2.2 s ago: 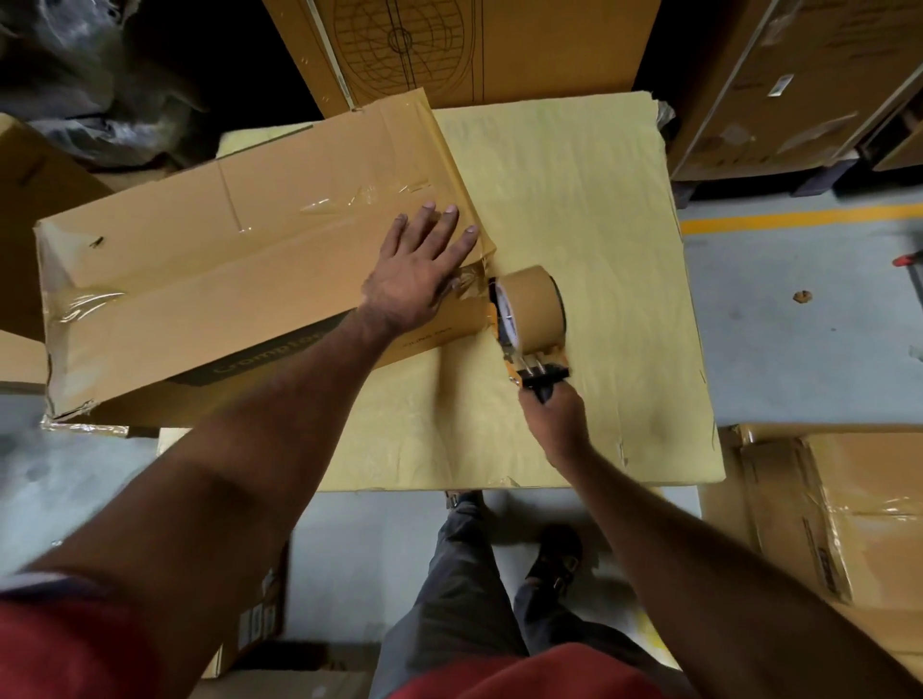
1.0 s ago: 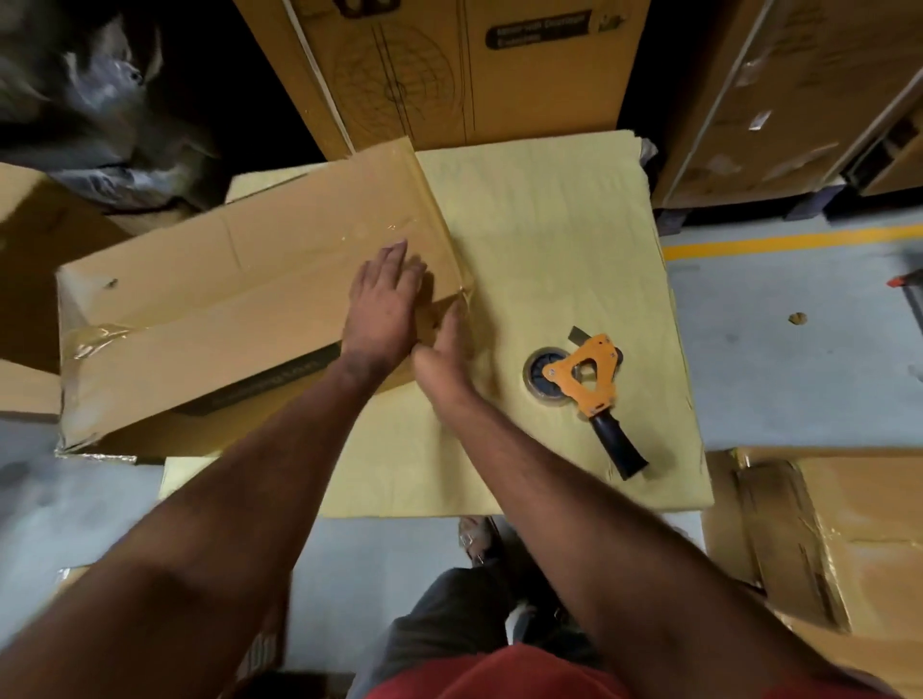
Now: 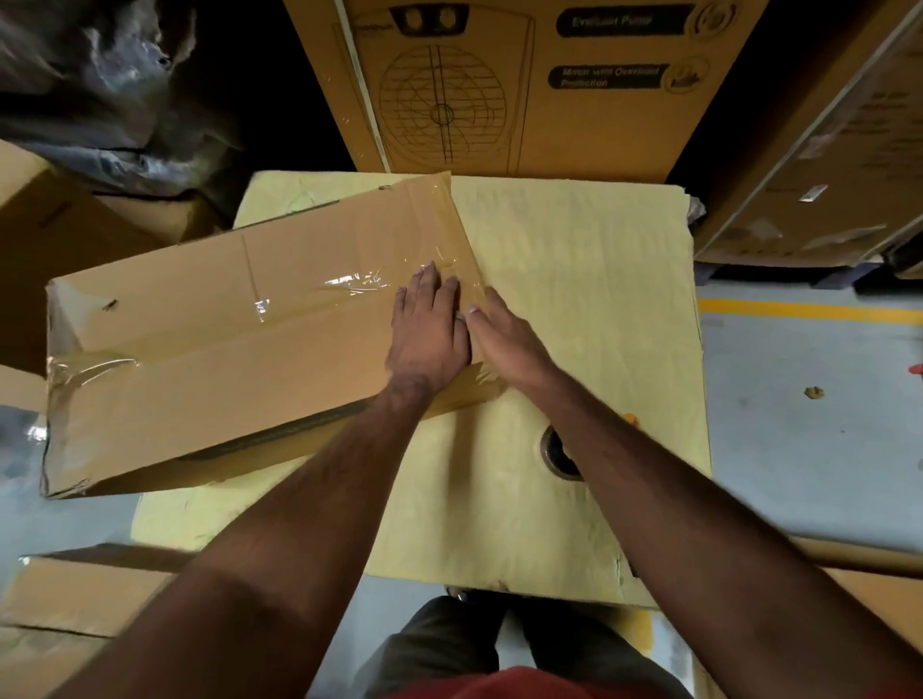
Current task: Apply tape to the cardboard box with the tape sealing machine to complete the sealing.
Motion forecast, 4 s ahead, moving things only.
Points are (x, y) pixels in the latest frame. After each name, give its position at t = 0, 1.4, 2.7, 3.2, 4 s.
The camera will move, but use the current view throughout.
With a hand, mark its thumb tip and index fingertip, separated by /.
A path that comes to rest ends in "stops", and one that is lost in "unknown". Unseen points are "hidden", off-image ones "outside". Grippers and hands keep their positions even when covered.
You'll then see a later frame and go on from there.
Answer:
long taped cardboard box: (260, 331) (270, 316) (271, 328) (268, 333) (279, 329)
right hand: (471, 308)/(478, 294) (414, 167)/(430, 171) (469, 321)/(473, 281) (460, 264)/(453, 227) (455, 267)/(464, 232)

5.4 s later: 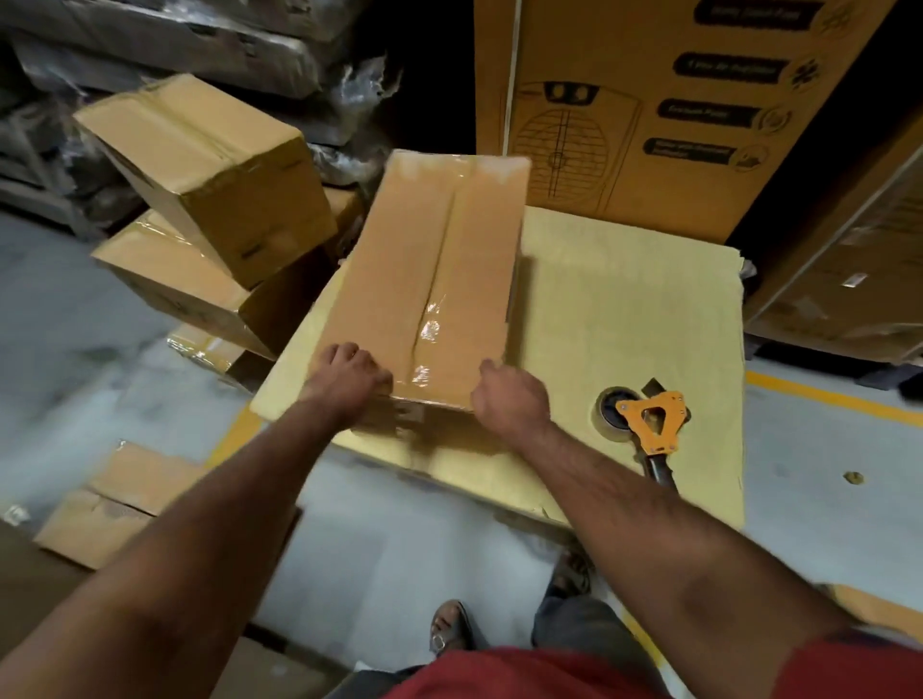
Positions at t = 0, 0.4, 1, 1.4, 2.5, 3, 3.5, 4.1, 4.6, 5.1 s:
long taped cardboard box: (433, 281) (429, 291) (394, 307) (390, 300) (348, 303) (348, 303) (348, 303) (348, 303) (348, 303) (431, 321)
orange handheld tape dispenser: (649, 424) (649, 424) (649, 424) (649, 424) (645, 420) (680, 229) (603, 111) (558, 128) (557, 190) (549, 214)
left hand: (362, 398)/(389, 372) (431, 422)/(421, 365) (438, 402)/(423, 344) (389, 388)/(403, 333) (614, 478)/(613, 444) (646, 297)/(642, 311) (559, 100)/(594, 133) (514, 140)/(514, 141) (512, 163)/(505, 170) (504, 164)/(495, 176)
right hand: (488, 385)/(490, 373) (482, 377)/(469, 340) (498, 354)/(503, 295) (480, 379)/(489, 327) (644, 482)/(663, 469) (679, 277)/(692, 286) (600, 177)/(603, 179) (546, 172)/(548, 175) (552, 228)/(563, 235) (544, 252)/(550, 251)

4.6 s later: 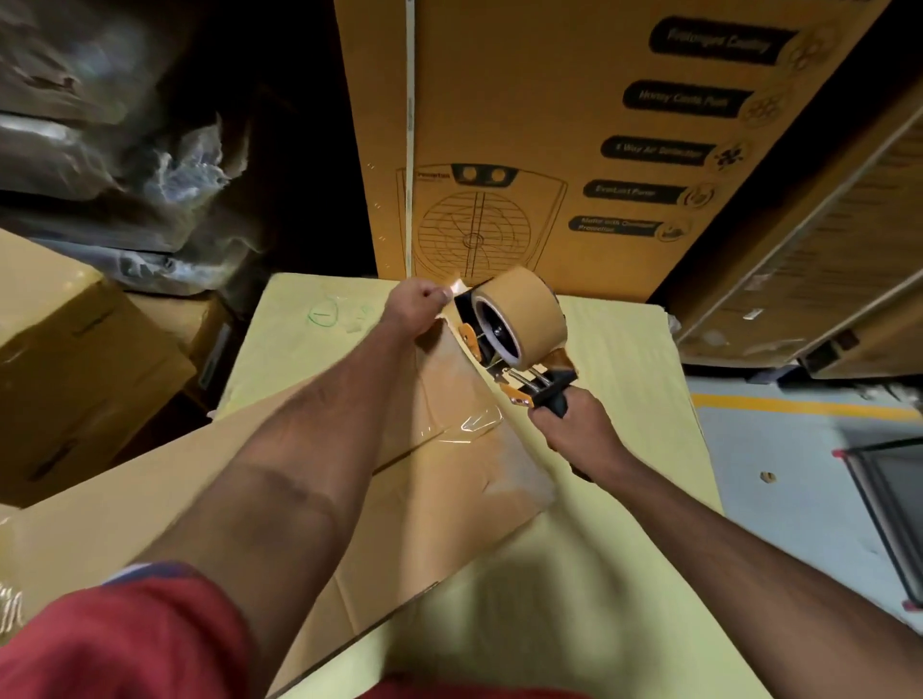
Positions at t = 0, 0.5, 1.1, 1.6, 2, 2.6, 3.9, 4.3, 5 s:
long taped cardboard box: (368, 497) (362, 491) (363, 488) (361, 502) (278, 510) (286, 503) (340, 580) (345, 564) (359, 538)
orange handheld tape dispenser: (516, 339) (506, 368) (508, 373) (516, 383) (522, 391) (562, 422) (653, 562) (651, 590) (599, 565)
left hand: (444, 294)/(439, 312) (431, 292)/(423, 312) (426, 306)/(413, 324) (430, 348)/(427, 360) (458, 332)/(435, 325) (461, 333)/(420, 338) (544, 494)/(542, 450) (536, 524)/(538, 469) (537, 524)/(538, 465)
right hand: (532, 411)/(551, 423) (524, 437)/(538, 447) (522, 440)/(540, 453) (523, 442)/(532, 455) (525, 452)/(537, 458) (552, 489)/(561, 503) (626, 614)/(641, 631) (624, 631)/(646, 648) (580, 613)/(583, 582)

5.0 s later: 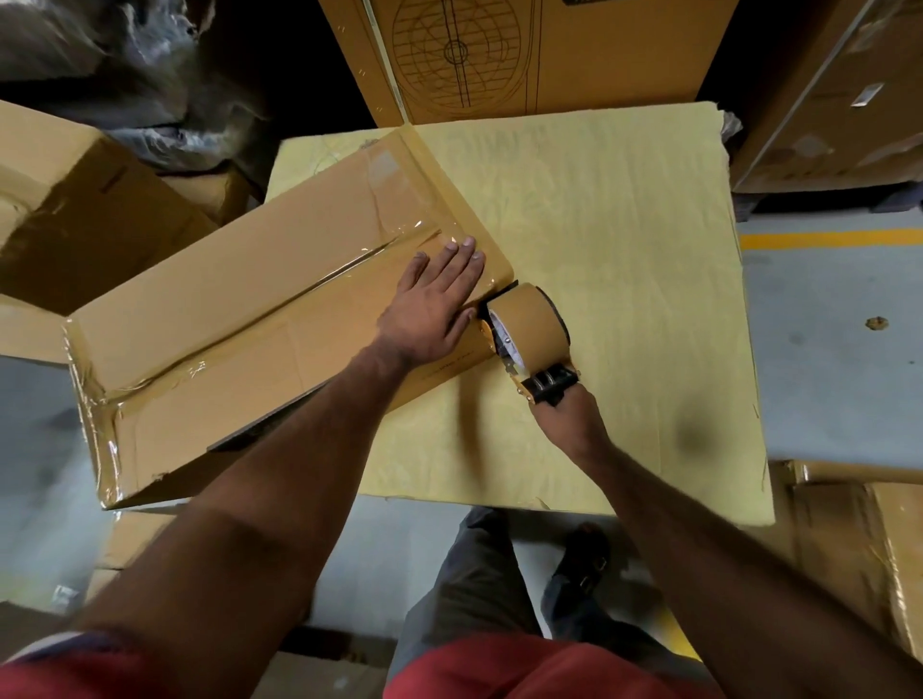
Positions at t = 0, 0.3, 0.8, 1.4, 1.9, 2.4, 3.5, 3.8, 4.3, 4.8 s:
long taped cardboard box: (288, 310) (276, 312) (283, 325) (283, 325) (275, 321) (257, 324) (255, 316) (251, 316) (249, 321) (246, 323)
orange handheld tape dispenser: (531, 343) (532, 339) (599, 338) (648, 382) (619, 390) stops
left hand: (471, 309)/(474, 256) (472, 306)/(475, 252) (485, 349)/(510, 296) (530, 357)/(516, 300) (481, 306)/(433, 220) (475, 280)/(429, 220) (416, 232)/(401, 197) (419, 224)/(409, 198) stops
right hand: (528, 397)/(541, 377) (524, 396)/(528, 373) (595, 417)/(601, 420) (614, 404)/(626, 379) (495, 331)/(505, 284) (462, 275)/(474, 256) (424, 182)/(432, 205) (395, 142)/(410, 171) (389, 140)/(403, 163) (390, 138)/(386, 118)

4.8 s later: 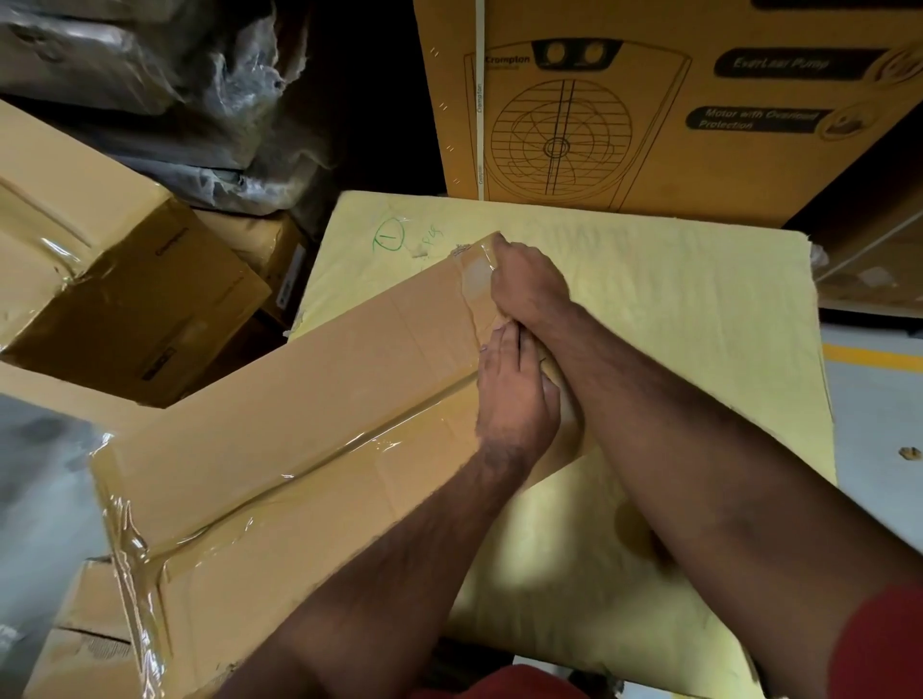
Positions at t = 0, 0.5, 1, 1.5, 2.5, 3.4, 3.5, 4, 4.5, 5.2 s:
long taped cardboard box: (325, 468) (344, 436) (348, 431) (348, 430) (356, 433) (375, 456) (372, 469) (398, 495) (352, 606) (357, 662)
left hand: (536, 375)/(523, 336) (471, 272)/(431, 239) (473, 267)/(438, 251) (473, 269)/(440, 251) (475, 274)/(436, 243) (558, 401)/(531, 354) (560, 417)/(529, 371) (506, 566)/(437, 537) outside outside
right hand: (506, 263)/(500, 235) (487, 235)/(499, 238) (463, 241)/(468, 239) (479, 243)/(507, 244) (551, 334)/(544, 305) (619, 424)/(618, 391) (637, 449)/(639, 449) (605, 579)/(608, 578) outside outside/(536, 648)

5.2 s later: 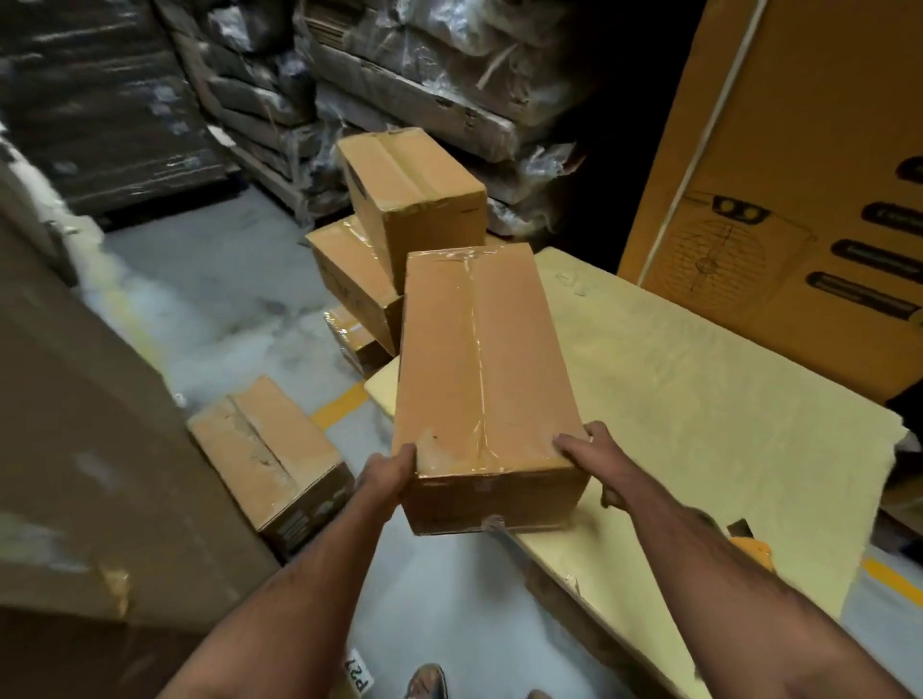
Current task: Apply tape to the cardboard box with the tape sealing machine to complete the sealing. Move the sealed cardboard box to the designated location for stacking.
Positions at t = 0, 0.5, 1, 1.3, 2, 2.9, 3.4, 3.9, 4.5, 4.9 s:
long taped cardboard box: (480, 382) (421, 409) (301, 290) (301, 136) (392, 107) (395, 102) (374, 155) stops
untaped cardboard box with barcode labels: (267, 461) (267, 461) (267, 461) (267, 461) (267, 461) (267, 461) (267, 461) (256, 429) (259, 405) (270, 356)
left hand: (413, 440)/(403, 468) (347, 444)/(326, 462) (196, 346)/(200, 362) (191, 159)/(205, 176) (327, 108)/(329, 119) (374, 111)/(344, 107) (296, 380)/(297, 399) (276, 493)/(252, 521) (229, 436)/(219, 447) (172, 343)/(167, 356)
right hand: (553, 433)/(569, 437) (505, 388)/(501, 373) (394, 255)/(385, 238) (384, 93)/(372, 87) (450, 73)/(449, 68) (429, 132)/(436, 90) (343, 341)/(340, 336) (318, 468)/(328, 449) (298, 385)/(311, 383) (298, 289)/(307, 292)

